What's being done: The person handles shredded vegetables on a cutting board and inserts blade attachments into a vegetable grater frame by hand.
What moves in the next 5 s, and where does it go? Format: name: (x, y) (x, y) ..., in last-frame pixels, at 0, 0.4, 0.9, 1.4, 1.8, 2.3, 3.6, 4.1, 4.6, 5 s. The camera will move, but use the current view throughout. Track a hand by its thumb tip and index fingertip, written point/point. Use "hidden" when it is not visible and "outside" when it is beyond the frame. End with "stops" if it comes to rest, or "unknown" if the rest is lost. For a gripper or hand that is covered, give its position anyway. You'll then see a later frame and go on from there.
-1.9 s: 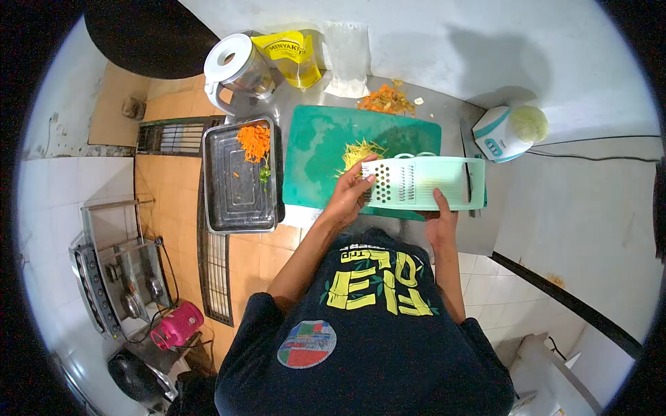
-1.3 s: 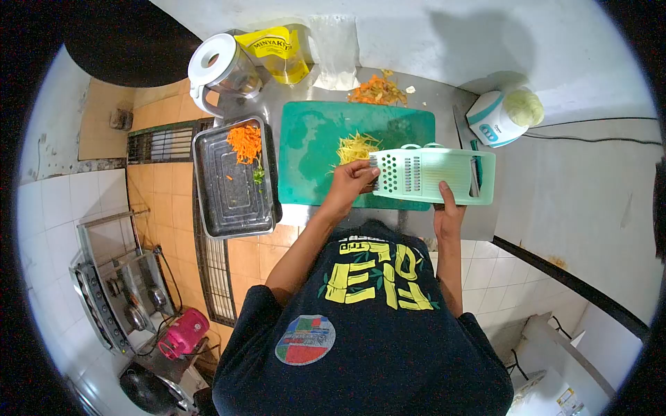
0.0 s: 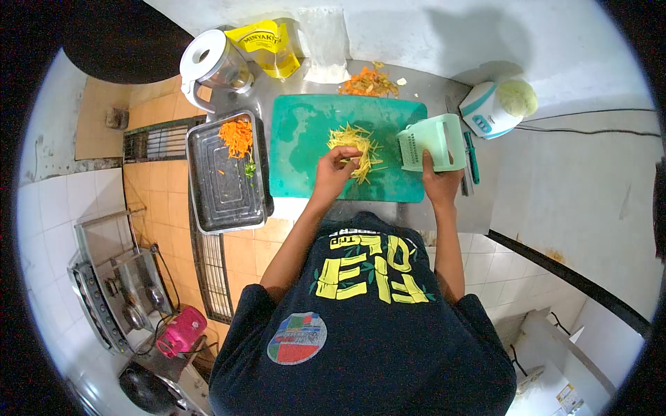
mint green plastic grater: (432, 145) (431, 151) (440, 163) (429, 159) (425, 158) (421, 157) (439, 155) (442, 158) (453, 169) (450, 166)
left hand: (356, 160)/(356, 153) (371, 171)/(370, 159) (387, 162)/(382, 158) (385, 160)/(382, 156) (386, 162)/(382, 158) (385, 163)/(383, 159) (382, 165)/(379, 157) (368, 176)/(371, 162) (385, 200)/(391, 192) (390, 207)/(390, 204)
right hand: (424, 151)/(432, 146) (424, 158)/(431, 153) (432, 172)/(438, 164) (420, 169)/(424, 163) (417, 170)/(421, 164) (414, 170)/(419, 161) (433, 162)/(443, 154) (439, 163)/(447, 157) (454, 173)/(469, 165) (451, 172)/(463, 160)

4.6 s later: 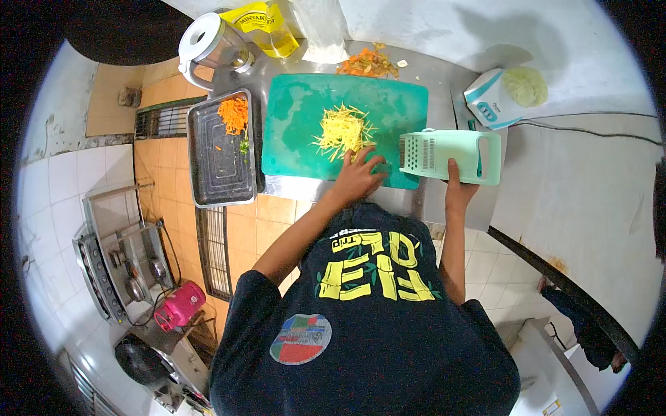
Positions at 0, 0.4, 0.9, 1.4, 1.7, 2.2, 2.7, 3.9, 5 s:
mint green plastic grater: (450, 156) (447, 153) (453, 145) (460, 151) (453, 155) (447, 167) (435, 117) (433, 144) (433, 141)
left hand: (377, 184)/(383, 176) (381, 192)/(381, 188) (354, 182)/(348, 155) (344, 145)/(315, 110) (360, 154)/(359, 117) (349, 138)/(352, 119) (340, 132)/(341, 113) (340, 138)/(342, 117) (332, 129)/(325, 105)
right hand: (450, 160)/(468, 153) (447, 158)/(463, 148) (456, 149)/(469, 137) (462, 155)/(480, 148) (454, 160)/(473, 154) (444, 171)/(465, 165) (436, 122)/(448, 115) (440, 133)/(451, 129) (344, 137)/(328, 103)

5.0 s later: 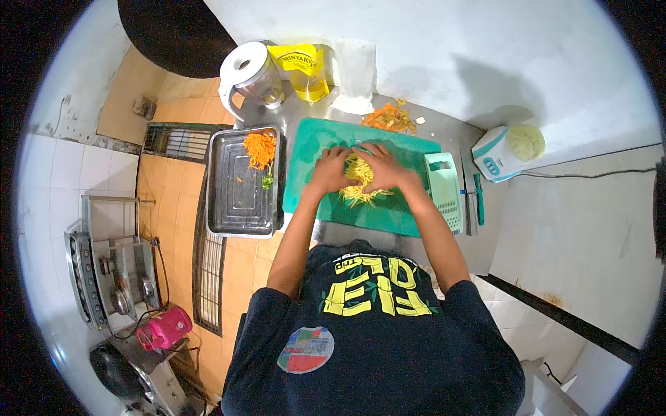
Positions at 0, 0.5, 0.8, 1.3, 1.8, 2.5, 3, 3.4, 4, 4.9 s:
steel chef's knife: (466, 192) (466, 192) (466, 192) (466, 192) (476, 198) (482, 212) (360, 176) (302, 174) (401, 171) (405, 196)
left hand: (356, 176)/(351, 153) (352, 180)/(355, 165) (340, 182)/(339, 171) (381, 204)/(378, 198) (426, 237)/(423, 229) (443, 232)/(441, 226) (368, 189)/(371, 187) (327, 192)/(331, 185) (320, 161)/(329, 149) (351, 184)/(341, 157)
right hand: (366, 185)/(355, 151) (371, 180)/(365, 166) (397, 184)/(393, 169) (471, 206)/(475, 195) (468, 212)/(473, 199) (456, 226)/(464, 210) (420, 224)/(428, 219) (389, 213)/(403, 175) (398, 195)/(399, 201) (407, 228)/(407, 239)

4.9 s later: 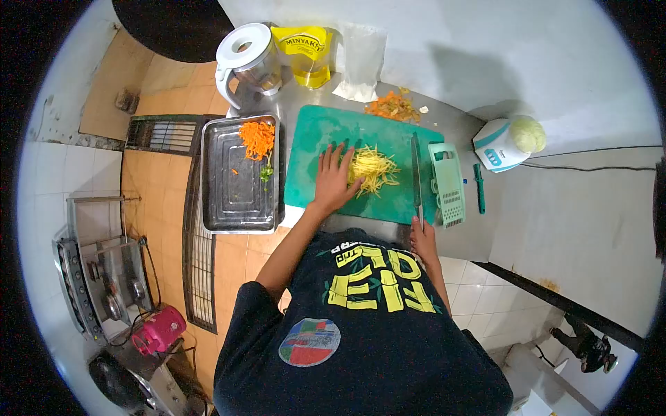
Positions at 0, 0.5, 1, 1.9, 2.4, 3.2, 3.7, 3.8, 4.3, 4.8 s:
steel chef's knife: (418, 187) (414, 184) (412, 191) (389, 191) (385, 186) (383, 185) (391, 183) (389, 183) (405, 205) (384, 198)
left hand: (359, 175)/(349, 147) (360, 167)/(360, 150) (365, 181)/(355, 147) (380, 183)/(372, 150) (370, 181)/(358, 149) (366, 184)/(355, 150) (388, 213)/(401, 187) (388, 211)/(401, 185) (375, 186)/(375, 153) (318, 148)/(353, 149)
right hand: (413, 218)/(412, 229) (411, 215)/(408, 227) (414, 218)/(408, 230) (399, 216)/(400, 221) (397, 216)/(401, 210) (397, 218)/(404, 205) (407, 212)/(402, 213) (409, 214)/(403, 216) (431, 237)/(422, 238) (409, 234)/(405, 229)

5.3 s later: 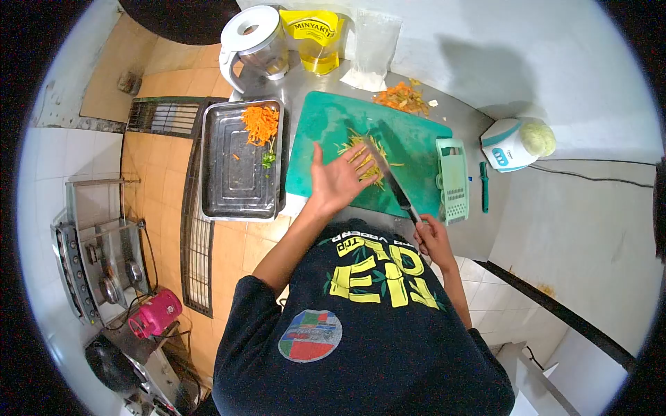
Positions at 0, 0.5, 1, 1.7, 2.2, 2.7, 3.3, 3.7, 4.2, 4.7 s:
steel chef's knife: (394, 188) (398, 193) (389, 207) (391, 203) (422, 189) (406, 189) (392, 176) (395, 190) (396, 190) (412, 189)
left hand: (314, 140)/(367, 143) (309, 130)/(355, 127) (306, 122)/(351, 114) (298, 121)/(350, 108) (343, 138)/(334, 119) (364, 155)/(348, 125) (380, 182)/(382, 147) (376, 181)/(372, 142) (382, 197)/(394, 170) (347, 154)/(345, 152)
right hand: (418, 225)/(414, 221) (419, 230)/(415, 226) (424, 239)/(416, 235) (428, 236)/(419, 231) (425, 224)/(423, 218) (411, 221)/(410, 217) (403, 211)/(402, 205) (416, 226)/(410, 223) (415, 227)/(420, 211) (424, 232)/(428, 222)

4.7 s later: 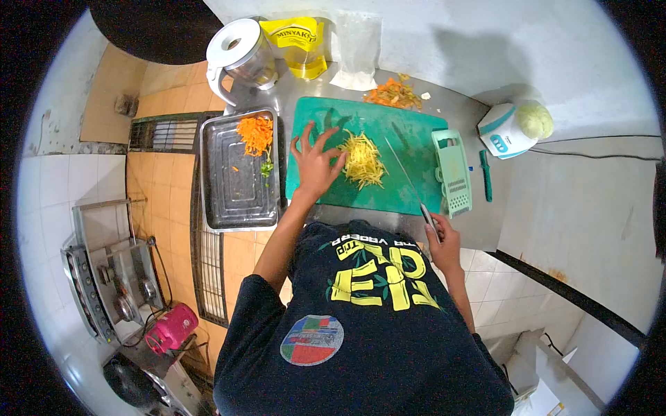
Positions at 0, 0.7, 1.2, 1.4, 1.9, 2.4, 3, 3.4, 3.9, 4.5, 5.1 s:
mint green plastic grater: (453, 172) (453, 172) (453, 172) (453, 172) (453, 172) (453, 172) (453, 172) (451, 164) (457, 164) (475, 203) (501, 226)
steel chef's knife: (411, 185) (399, 189) (411, 194) (411, 196) (423, 173) (421, 160) stops
left hand: (342, 156)/(340, 154) (334, 165)/(336, 162) (324, 173)/(328, 149) (324, 176)/(325, 152) (346, 184)/(350, 162) (400, 179)/(402, 150) (331, 166)/(325, 140) (345, 173)/(343, 155) (391, 190)/(390, 173) (483, 242)/(469, 188) (497, 255)/(505, 243)
right hand: (426, 227)/(430, 216) (408, 223)/(414, 213) (414, 229)/(417, 221) (412, 231)/(416, 223) (420, 208)/(430, 203) (440, 186)/(418, 149) (430, 178)/(439, 164) (439, 176)/(471, 160) (451, 176)/(479, 152) (501, 218)/(474, 188) (533, 244)/(504, 209)

